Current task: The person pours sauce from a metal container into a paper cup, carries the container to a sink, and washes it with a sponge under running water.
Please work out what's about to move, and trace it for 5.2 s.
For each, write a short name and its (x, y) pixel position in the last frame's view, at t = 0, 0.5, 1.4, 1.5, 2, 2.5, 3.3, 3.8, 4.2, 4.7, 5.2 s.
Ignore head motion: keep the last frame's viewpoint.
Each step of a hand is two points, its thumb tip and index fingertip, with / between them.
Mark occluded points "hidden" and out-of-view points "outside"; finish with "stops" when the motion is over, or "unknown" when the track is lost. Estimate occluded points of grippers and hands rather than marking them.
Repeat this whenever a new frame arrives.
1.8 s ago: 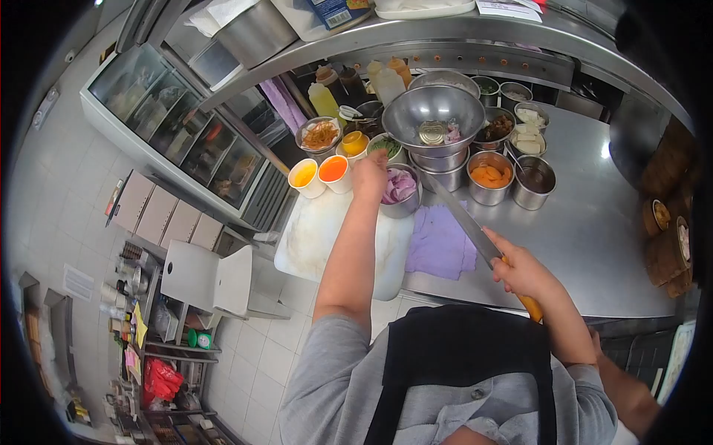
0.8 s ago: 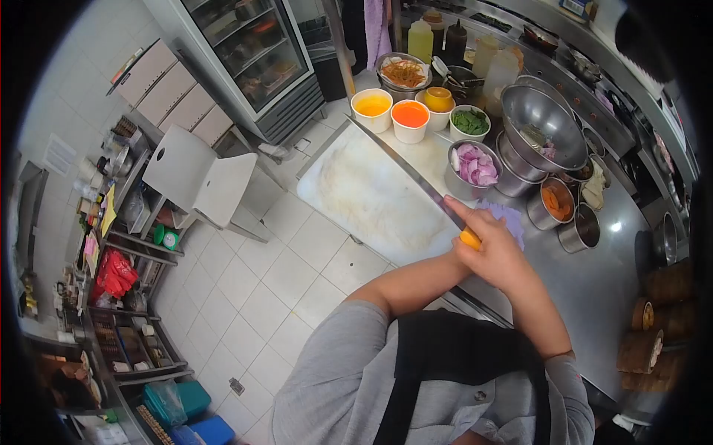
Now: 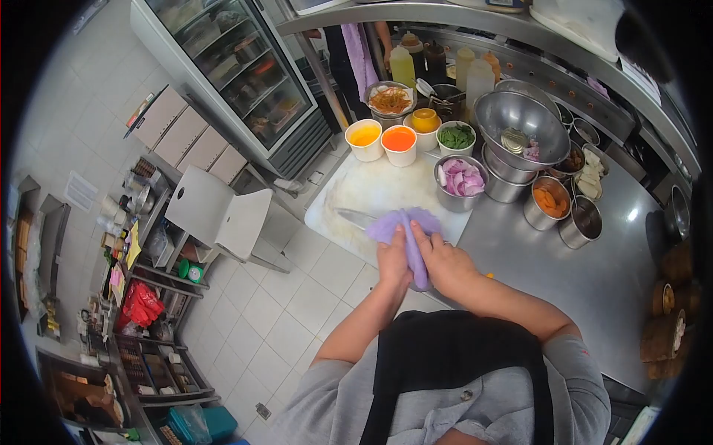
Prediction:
knife with orange handle: (384, 226) (469, 243) (517, 261) (523, 269) (523, 276) (506, 236) (396, 209) (411, 218) stops
purple cloth: (405, 236) (329, 187) (501, 221) (509, 224) (457, 354) (500, 242) stops
metal container of red onion: (460, 180) (460, 180) (460, 180) (460, 180) (460, 180) (460, 180) (460, 180) (460, 180) (461, 180) (482, 193) (626, 166)
left hand: (398, 221)/(400, 214) (325, 180)/(307, 185) (501, 230)/(503, 208) (516, 237)/(517, 213) outside (522, 276)/(520, 235) (428, 327)/(434, 317) (379, 354)/(380, 346) (396, 331)/(397, 321) (467, 289)/(481, 280) (500, 279)/(499, 249)
right hand: (434, 262)/(420, 222) (505, 285)/(502, 247) (559, 304)/(555, 268) (561, 311)/(558, 276) (566, 308)/(558, 277) (555, 285)/(549, 250) (412, 234)/(408, 210) (476, 201)/(480, 199) (468, 189)/(467, 193) (513, 197)/(513, 199) (644, 177)/(643, 178)

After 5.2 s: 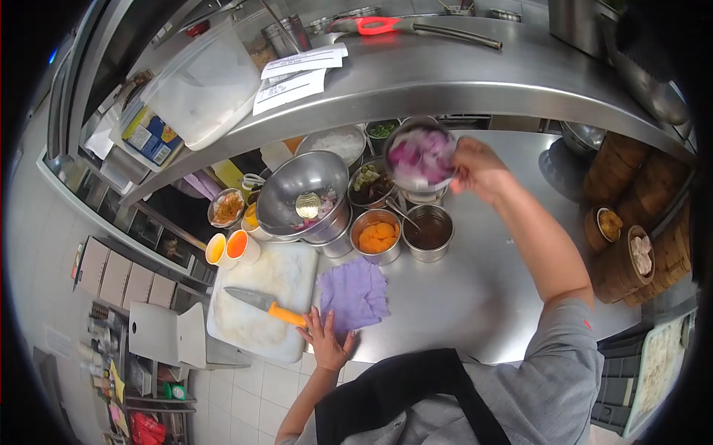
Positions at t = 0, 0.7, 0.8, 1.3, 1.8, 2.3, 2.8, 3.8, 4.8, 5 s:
metal container of red onion: (421, 157) hidden hidden hidden hidden hidden hidden (381, 151) stops
right hand: (450, 153)/(453, 154) (396, 122)/(394, 128) (394, 124)/(392, 132) (393, 132)/(392, 139) (433, 129)/(433, 135) (436, 138)/(437, 144) (431, 140)/(432, 146) (445, 181)/(448, 180) (465, 222)/(467, 215) (443, 257)/(443, 254)

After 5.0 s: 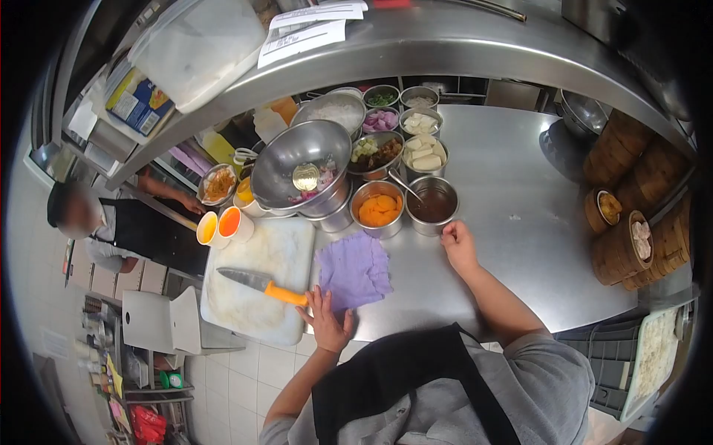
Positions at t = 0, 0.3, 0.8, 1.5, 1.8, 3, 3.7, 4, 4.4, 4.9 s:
purple cloth: (354, 270) (354, 270) (346, 266) (576, 291) (571, 295) (342, 269) stops
left hand: (348, 309)/(327, 289) (349, 309)/(327, 290) (343, 310)/(324, 293) (370, 333)/(390, 304) outside (300, 344)/(312, 318) unknown
right hand: (446, 232)/(446, 228) (443, 232)/(443, 230) (351, 295)/(340, 278) (564, 307)/(573, 295) (557, 301)/(567, 296) (337, 304)/(329, 286) (639, 363)/(638, 357) (652, 358)/(652, 347) (644, 348)/(642, 334) (657, 339)/(665, 326)

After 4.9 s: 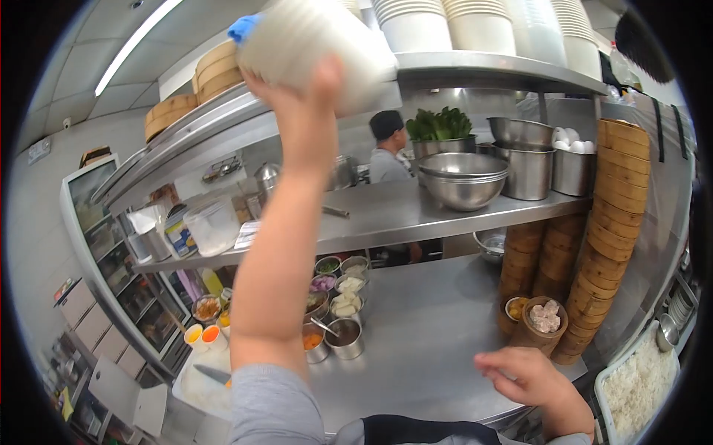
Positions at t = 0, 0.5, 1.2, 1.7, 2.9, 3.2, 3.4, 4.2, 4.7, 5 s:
short stack of white paper cups: (319, 53) (446, 366) (437, 373) stops
left hand: (332, 62)/(264, 46) (443, 388)/(420, 349) (401, 392)/(402, 359) (239, 141)/(219, 109) (245, 126)/(241, 120) (248, 106)/(236, 95) (245, 114)/(234, 104) (244, 124)/(237, 114) (238, 130)/(235, 119) (254, 126)/(236, 104)
right hand: (493, 373)/(481, 357) (458, 295)/(441, 268) (462, 222)/(435, 206) (369, 103)/(349, 68) (332, 50)/(351, 28) (335, 51)/(351, 29) (336, 50)/(351, 29) (321, 48)/(335, 26) (308, 39)/(322, 18) (292, 29)/(306, 5)

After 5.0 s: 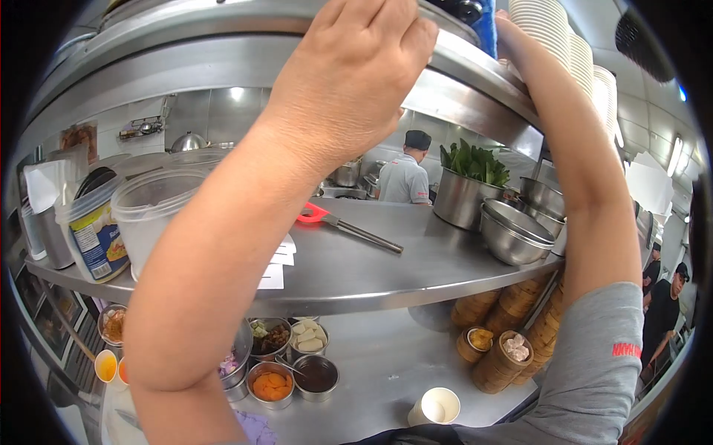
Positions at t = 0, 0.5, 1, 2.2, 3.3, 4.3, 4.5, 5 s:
tall stack of white paper cups: hidden (552, 22) (385, 399) outside (681, 239) (505, 25) (501, 27) (512, 35)
left hand: (404, 73)/(434, 20) (418, 114)/outside outside/(311, 399) outside (522, 435)/(461, 336) (486, 61)/(451, 3) (478, 63)/(448, 9) (494, 34)/(471, 5)

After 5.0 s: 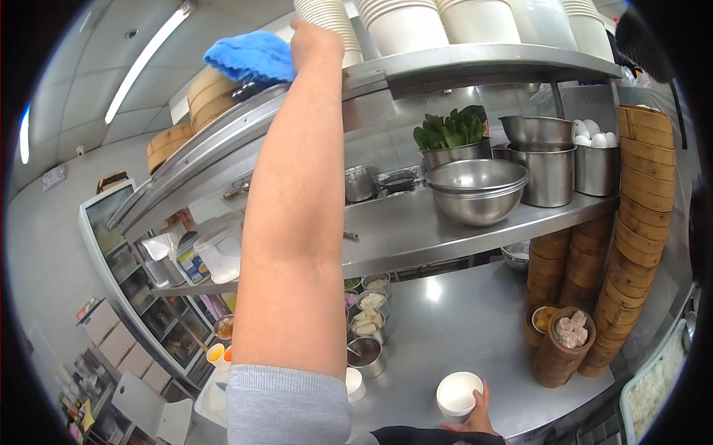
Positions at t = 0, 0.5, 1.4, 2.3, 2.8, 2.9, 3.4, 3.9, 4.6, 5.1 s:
short stack of white paper cups: (459, 397) (485, 325) hidden hidden hidden hidden hidden hidden hidden hidden
tall stack of white paper cups: (332, 27) (180, 117) hidden hidden hidden hidden hidden hidden hidden hidden
white paper cup: (353, 384) (353, 384) (353, 384) (344, 381) (377, 400) stops
metal container of dark sauce: (364, 356) (364, 356) (364, 356) (364, 356) (369, 357) (371, 361) (359, 350) (338, 368) (355, 368) (357, 370)
metal spoon: (352, 349) (352, 349) (352, 349) (352, 349) (352, 349) (352, 349) (352, 349) (355, 354) (366, 367) (381, 360)
left hand: (328, 36)/(301, 34) (161, 222)/(135, 191) unknown
right hand: (450, 415)/(476, 389) (441, 379)/(520, 319) unknown

